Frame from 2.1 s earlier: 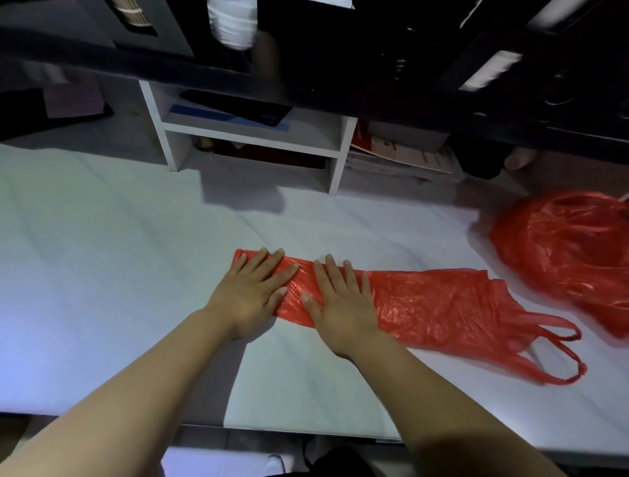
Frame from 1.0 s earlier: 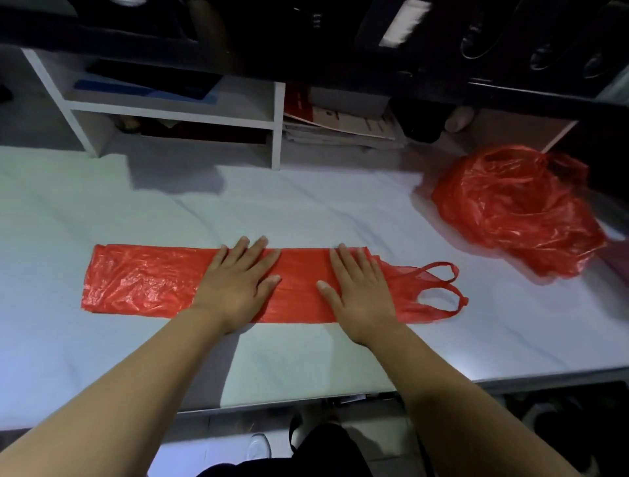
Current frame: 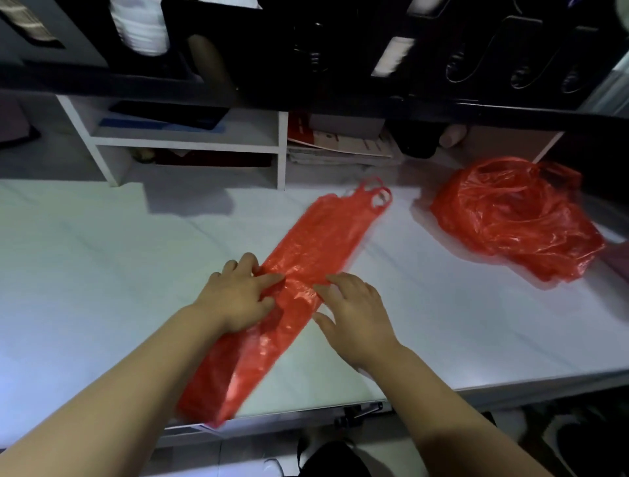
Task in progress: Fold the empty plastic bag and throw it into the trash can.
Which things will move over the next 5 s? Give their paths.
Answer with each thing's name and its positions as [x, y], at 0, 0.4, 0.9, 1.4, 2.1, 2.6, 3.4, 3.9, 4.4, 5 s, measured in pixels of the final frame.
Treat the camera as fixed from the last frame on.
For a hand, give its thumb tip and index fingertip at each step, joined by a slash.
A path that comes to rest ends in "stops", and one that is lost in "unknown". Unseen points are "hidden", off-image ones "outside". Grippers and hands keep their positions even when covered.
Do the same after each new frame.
red plastic bag: [290, 285] [352, 291] [370, 303] [380, 317] [373, 280] [370, 277] [374, 286] [394, 288] [385, 296] [380, 291]
left hand: [274, 297]/[285, 270] [340, 302]/[338, 268] [347, 363]/[354, 342] [370, 392]/[366, 356] [365, 326]/[351, 304] [386, 323]/[363, 284] [387, 367]/[368, 332] [418, 363]/[394, 321] [382, 311]/[369, 317] [383, 306]/[364, 280]
right hand: [317, 321]/[318, 295] [370, 329]/[360, 315] [410, 355]/[391, 333] [427, 395]/[397, 344] [395, 315]/[409, 305] [389, 320]/[375, 287] [394, 334]/[382, 295] [409, 330]/[394, 323] [405, 300]/[411, 313] [386, 317]/[381, 283]

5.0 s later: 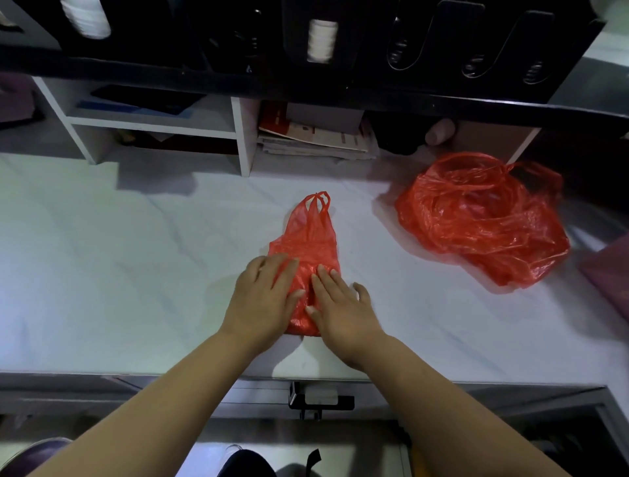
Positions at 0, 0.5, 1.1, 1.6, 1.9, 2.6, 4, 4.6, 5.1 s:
red plastic bag: [306, 275] [305, 273] [307, 304] [308, 293] [308, 297] [306, 296] [306, 266] [306, 267] [298, 294]
left hand: [300, 288]/[291, 263] [298, 302]/[298, 262] [299, 333]/[303, 286] [292, 292]/[287, 285] [290, 296]/[276, 255] [291, 305]/[301, 273] [296, 270]/[293, 242] [308, 277]/[300, 263] [286, 326]/[282, 304]
right hand: [307, 301]/[315, 269] [312, 304]/[315, 268] [319, 353]/[314, 302] [326, 300]/[339, 275] [330, 299]/[344, 256] [324, 308]/[319, 274] [316, 276]/[316, 260] [319, 275]/[318, 252] [309, 292]/[306, 269]

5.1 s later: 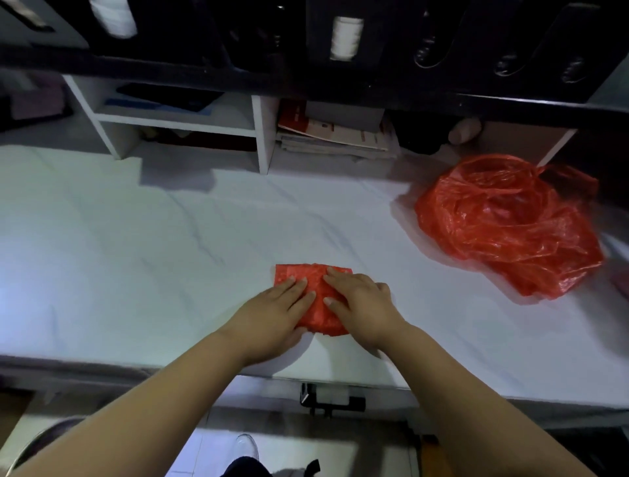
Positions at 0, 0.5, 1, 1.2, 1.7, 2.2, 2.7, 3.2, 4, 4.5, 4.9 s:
red plastic bag: [314, 297] [128, 357] outside outside outside outside outside outside hidden hidden hidden
red plastic bag: [508, 223] [508, 223] [508, 223] [508, 223] [508, 223] [508, 223] [508, 223] [508, 223] [508, 223] [508, 223] [495, 221]
left hand: [301, 327]/[297, 305] [140, 392]/[145, 362] outside outside outside outside outside outside [220, 263]/[218, 244] [425, 245]/[419, 230] [442, 238]/[446, 222]
right hand: [325, 295]/[322, 270] [177, 330]/[170, 305] outside outside [11, 474]/[25, 459] [67, 455]/[74, 444] outside outside [275, 272]/[284, 258] [494, 262]/[515, 236] [501, 277]/[505, 254]

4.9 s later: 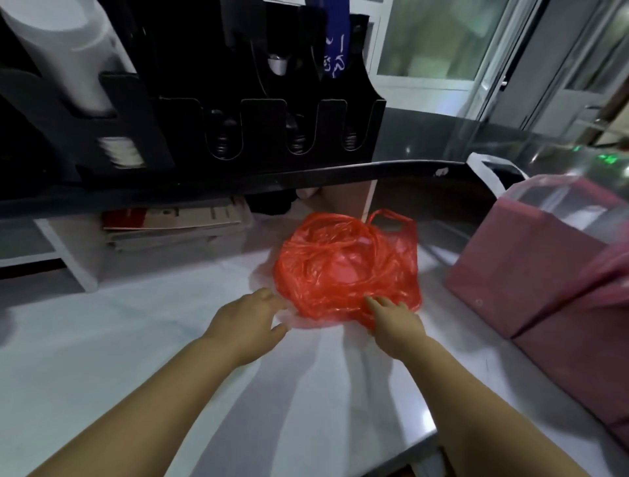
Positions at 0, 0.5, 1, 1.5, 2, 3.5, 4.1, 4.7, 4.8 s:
red plastic bag: [347, 268] [267, 283] [160, 322] [114, 392] outside [28, 437] [14, 411] [17, 390] [48, 400]
left hand: [293, 315]/[296, 294] [220, 371]/[228, 315] [17, 357]/[13, 309] outside outside outside outside unknown
right hand: [365, 320]/[363, 295] [303, 332]/[280, 316] [267, 334]/[229, 325] [159, 343]/[114, 346] outside/[92, 279] [176, 224]/[171, 199] [188, 184]/[205, 139] [243, 139]/[234, 108] [232, 144]/[220, 129]

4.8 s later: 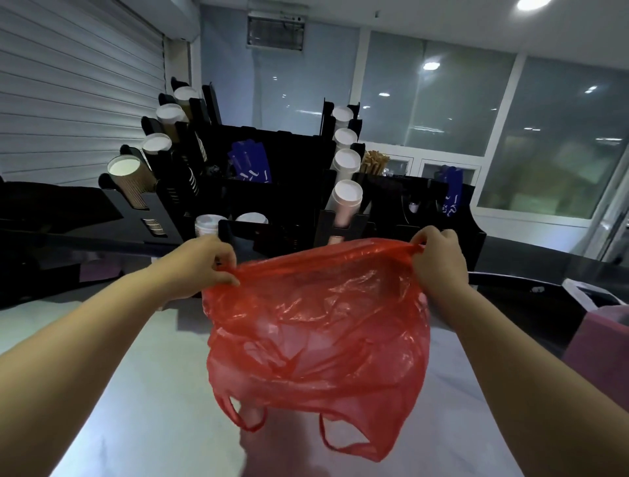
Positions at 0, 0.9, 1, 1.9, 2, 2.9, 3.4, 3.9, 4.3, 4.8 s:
red plastic bag: [318, 336] [312, 313] [319, 310] [316, 391] [303, 402] [319, 393] [319, 362] [324, 372] [315, 367] [323, 355]
left hand: [241, 285]/[233, 273] [227, 226]/[230, 224] [234, 221]/[233, 221] [211, 343]/[210, 352] [208, 369]/[210, 377] [257, 461]/[261, 414] [244, 413]/[247, 400] [232, 416]/[240, 402] [231, 415]/[235, 400] [234, 413]/[240, 395]
right hand: [419, 247]/[414, 241] [432, 243]/[419, 233] [441, 239]/[431, 226] [236, 430]/[236, 386] [229, 443]/[229, 395] [339, 464]/[351, 402] [353, 417]/[383, 384] [388, 414]/[392, 407] [362, 424]/[373, 388] [390, 391]/[393, 376]

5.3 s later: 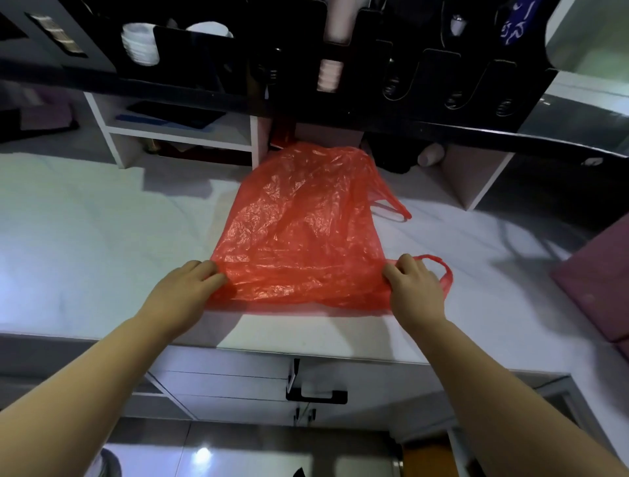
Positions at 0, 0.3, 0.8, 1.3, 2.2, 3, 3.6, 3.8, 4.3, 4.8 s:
red plastic bag: [305, 230] [300, 238] [294, 237] [294, 236] [304, 246] [289, 257] [271, 255] [277, 249] [275, 257] [273, 263]
left hand: [204, 291]/[217, 283] [191, 315]/[209, 302] [198, 316]/[214, 307] [222, 289]/[216, 290] [258, 306]/[252, 270] [232, 312]/[243, 294] [223, 176]/[223, 173] [232, 168]/[229, 164] [239, 181]/[236, 186] [229, 175]/[227, 196]
right hand: [402, 292]/[392, 281] [403, 304]/[399, 294] [366, 300]/[357, 302] [331, 286]/[343, 290] [339, 307]/[352, 276] [310, 284]/[320, 265] [291, 185]/[302, 172] [283, 172]/[300, 152] [281, 191]/[295, 183] [302, 176]/[321, 201]

